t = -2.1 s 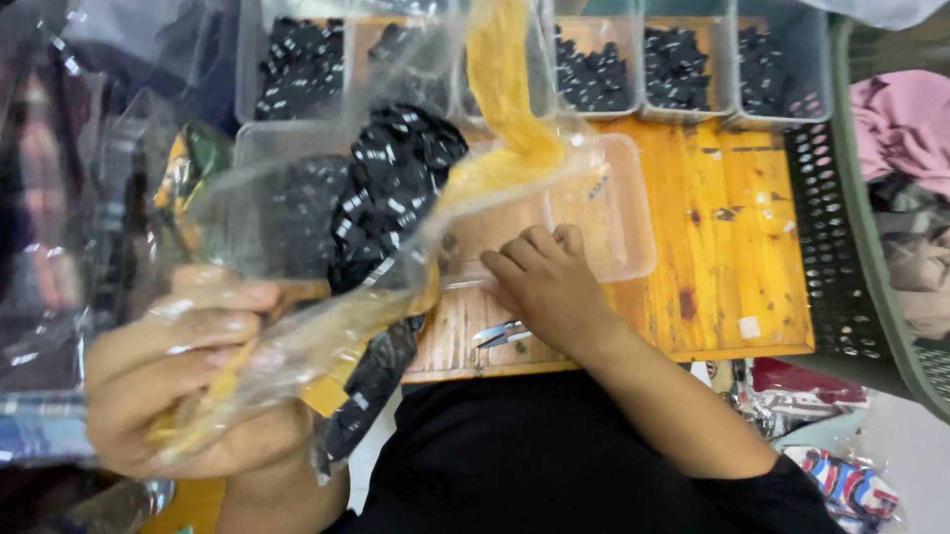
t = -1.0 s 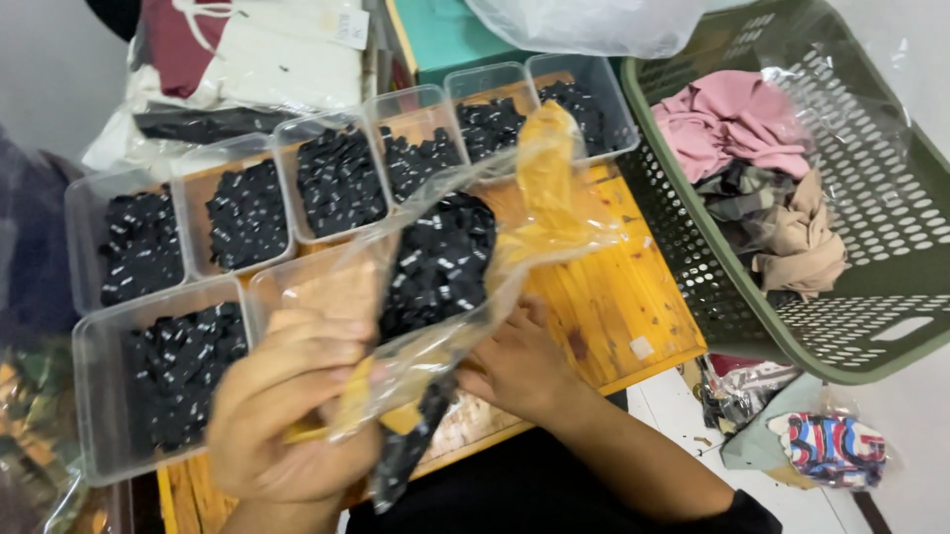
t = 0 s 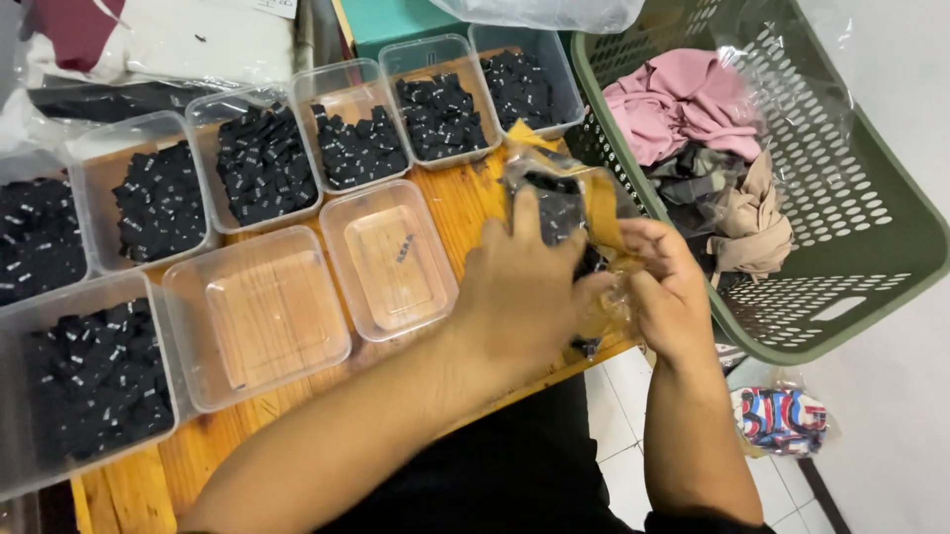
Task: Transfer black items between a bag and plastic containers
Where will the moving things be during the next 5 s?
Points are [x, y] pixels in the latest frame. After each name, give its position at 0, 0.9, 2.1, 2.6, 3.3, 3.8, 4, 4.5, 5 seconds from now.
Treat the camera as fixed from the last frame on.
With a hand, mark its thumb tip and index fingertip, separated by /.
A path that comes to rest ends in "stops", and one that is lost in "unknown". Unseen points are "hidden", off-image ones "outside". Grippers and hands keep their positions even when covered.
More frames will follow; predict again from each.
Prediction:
clear plastic bag of black labels with yellow tape: [572, 230] [584, 257] [561, 258] [556, 262] [556, 250] [546, 262] stops
thread snips: [377, 411] [377, 411] [377, 411] [377, 411] [377, 411] [377, 411] [379, 443] [403, 425] [425, 409]
left hand: [611, 273]/[575, 244] [550, 313]/[560, 303] [543, 347]/[526, 230] [525, 331]/[510, 235] [496, 338]/[494, 290] [278, 464]/[277, 462] [197, 500]/[194, 490] [239, 491]/[242, 495] [250, 477]/[253, 484]
right hand: [641, 279]/[623, 227] [613, 288]/[593, 280] [564, 350]/[545, 222] [560, 332]/[531, 230] [542, 303]/[535, 254] [496, 416]/[474, 411] [382, 471]/[359, 452] [410, 439]/[378, 438] [416, 423]/[399, 393]

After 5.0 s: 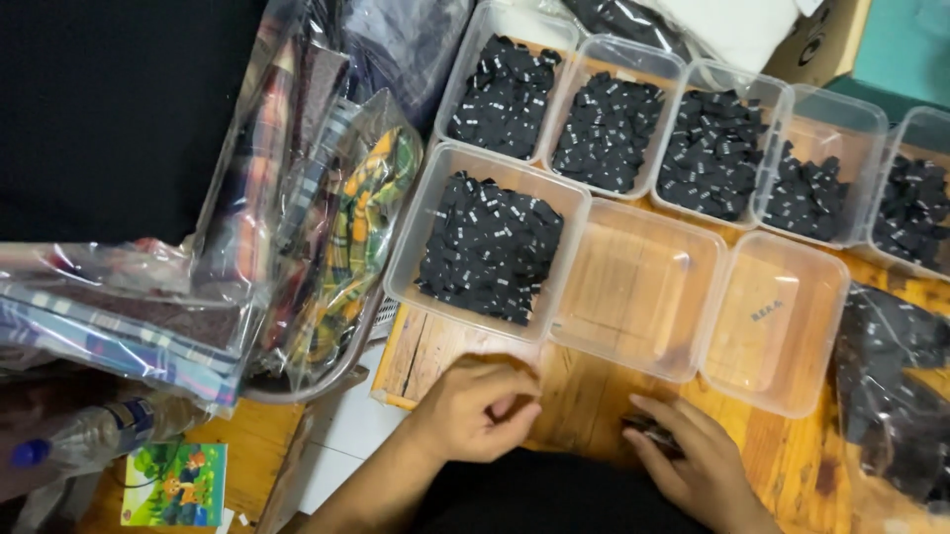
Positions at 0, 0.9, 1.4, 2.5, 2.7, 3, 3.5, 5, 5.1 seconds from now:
large square clear container of black labels: [487, 242] [487, 242] [487, 242] [488, 261] [488, 277] [535, 473] outside [710, 319] [719, 323]
shallow square clear container: [638, 289] [638, 289] [638, 289] [638, 289] [638, 289] [638, 289] [638, 289] [524, 254] [545, 256]
thread snips: [653, 433] [655, 431] [775, 451] [797, 465] stops
left hand: [541, 398]/[538, 404] [450, 292]/[456, 285] [494, 347]/[474, 301] [494, 359]/[481, 343] [471, 396]/[450, 384] [427, 512]/[438, 507] [550, 452]/[547, 464] [470, 287]/[451, 236] [473, 285]/[470, 233]
right hand: [630, 436]/[635, 399] [643, 433]/[651, 399] [748, 449]/[777, 419] [635, 391]/[653, 357] [646, 371]/[659, 362] [743, 413]/[726, 376] [824, 502]/[833, 428] [810, 325]/[834, 275] [817, 323]/[839, 272]

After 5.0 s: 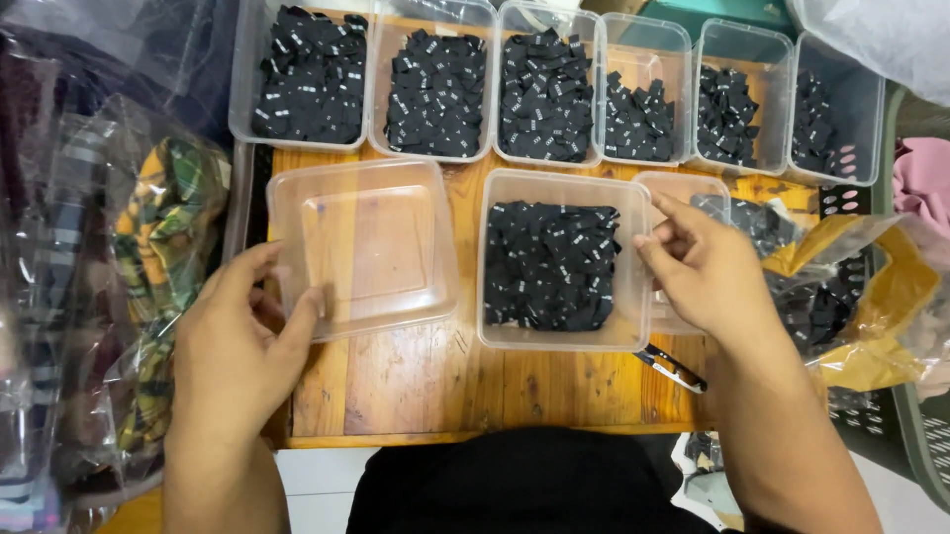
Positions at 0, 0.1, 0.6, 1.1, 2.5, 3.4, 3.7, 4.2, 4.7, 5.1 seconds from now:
shallow square clear container: [364, 246] [388, 242] stops
left hand: [313, 296]/[278, 247] [316, 293]/[299, 239] [418, 207]/[383, 136] [405, 207]/[412, 215] [531, 259]/[539, 223] [443, 241]/[455, 197] [463, 229]/[470, 189] [464, 228]/[477, 196] [491, 230]/[499, 205] [500, 226]/[507, 213]
right hand: [645, 242]/[655, 192] [649, 240]/[657, 188] [639, 218]/[649, 178] [548, 270]/[504, 268] [580, 271]/[588, 213] [576, 231]/[562, 209] [521, 239]/[508, 215] [508, 242]/[509, 230] [518, 230]/[511, 220] [526, 234]/[513, 196]

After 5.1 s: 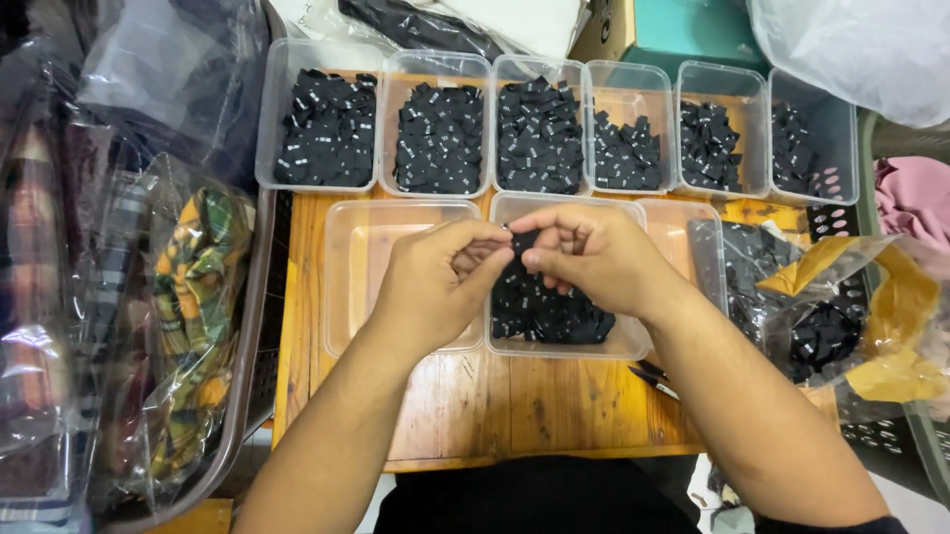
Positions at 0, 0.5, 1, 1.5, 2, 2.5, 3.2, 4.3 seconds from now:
small black label: hidden hidden hidden [506, 232] [546, 253] [554, 275] [554, 265] [689, 246]
left hand: [505, 253]/[511, 241] [513, 256]/[514, 236] [491, 236]/[490, 220] [489, 234]/[493, 220] [507, 244]/[517, 232] [529, 269]/[526, 262] [550, 276]/[546, 270] [491, 236]/[493, 230]
right hand: [530, 261]/[517, 226] [563, 264]/[521, 211] [512, 280]/[513, 262] [534, 244]/[522, 235] [556, 261]/[547, 225] [574, 283]/[575, 264] [565, 280]/[561, 251] [700, 252]/[695, 249]

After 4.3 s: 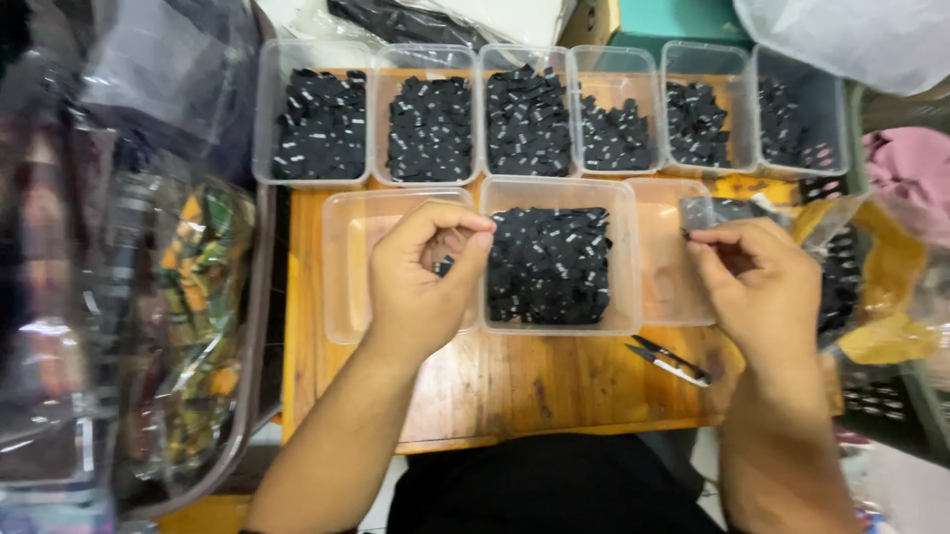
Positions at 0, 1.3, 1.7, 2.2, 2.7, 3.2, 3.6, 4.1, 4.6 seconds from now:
small black label: [687, 234] [665, 260] [667, 257] [664, 266] stops
left hand: [485, 234]/[487, 227] [502, 243]/[509, 242] [498, 245]/[503, 242] [491, 237]/[498, 237] [487, 237]/[493, 237] [485, 238]/[492, 237] [508, 259]/[513, 240] [518, 265]/[519, 244] [515, 263]/[518, 243]
right hand: [700, 240]/[695, 237] [679, 260]/[673, 240] [679, 259]/[672, 245] [549, 286]/[543, 281] [531, 285]/[536, 286] [529, 283]/[525, 285] [532, 263]/[524, 243] [540, 276]/[528, 237] [553, 281]/[545, 237]

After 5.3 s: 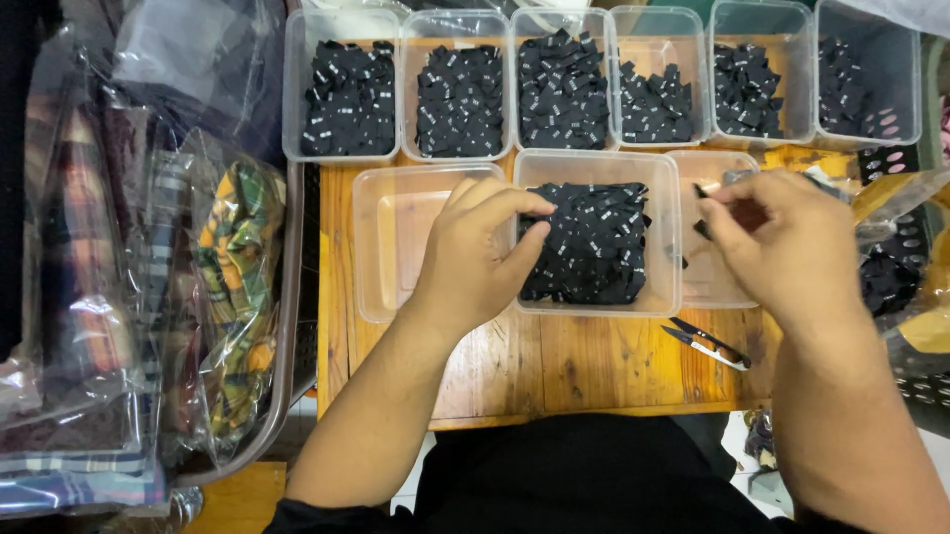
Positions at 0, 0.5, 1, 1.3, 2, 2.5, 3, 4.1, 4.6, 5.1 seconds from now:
small black label: hidden hidden hidden [556, 242] [558, 233] [515, 133] [482, 159] hidden hidden hidden
left hand: [543, 224]/[550, 213] [511, 199]/[518, 195] [472, 181]/[478, 179] [501, 200]/[504, 184] [531, 209]/[529, 186] [476, 176]/[469, 163] [484, 181]/[479, 161] [535, 191]/[543, 185] [534, 205]/[535, 200] [540, 218]/[543, 212]
right hand: [708, 207]/[719, 203] [614, 244]/[602, 232] [568, 266]/[567, 258] [561, 251]/[563, 249] [563, 251]/[556, 230] [533, 156]/[534, 153] [480, 153]/[480, 155] [836, 317]/[833, 311] unknown

